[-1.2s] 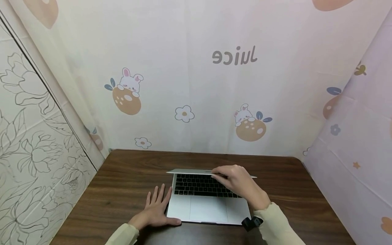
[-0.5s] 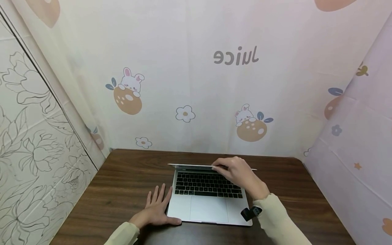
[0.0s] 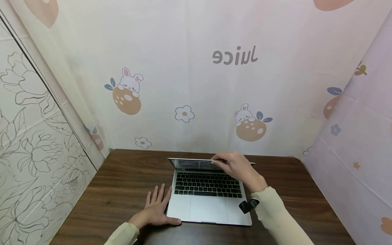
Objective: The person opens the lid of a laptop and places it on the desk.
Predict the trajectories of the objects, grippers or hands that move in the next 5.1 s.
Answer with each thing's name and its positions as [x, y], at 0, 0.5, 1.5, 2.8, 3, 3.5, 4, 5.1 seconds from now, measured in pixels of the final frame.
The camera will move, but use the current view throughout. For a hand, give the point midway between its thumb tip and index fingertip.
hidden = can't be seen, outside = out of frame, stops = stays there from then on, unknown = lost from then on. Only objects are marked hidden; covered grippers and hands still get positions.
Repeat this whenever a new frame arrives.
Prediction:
silver laptop: [209, 189] [209, 187] [210, 183] [209, 179] stops
right hand: [218, 163] [217, 158] [217, 149] [216, 139] [216, 137] [215, 135] [215, 134] [216, 131]

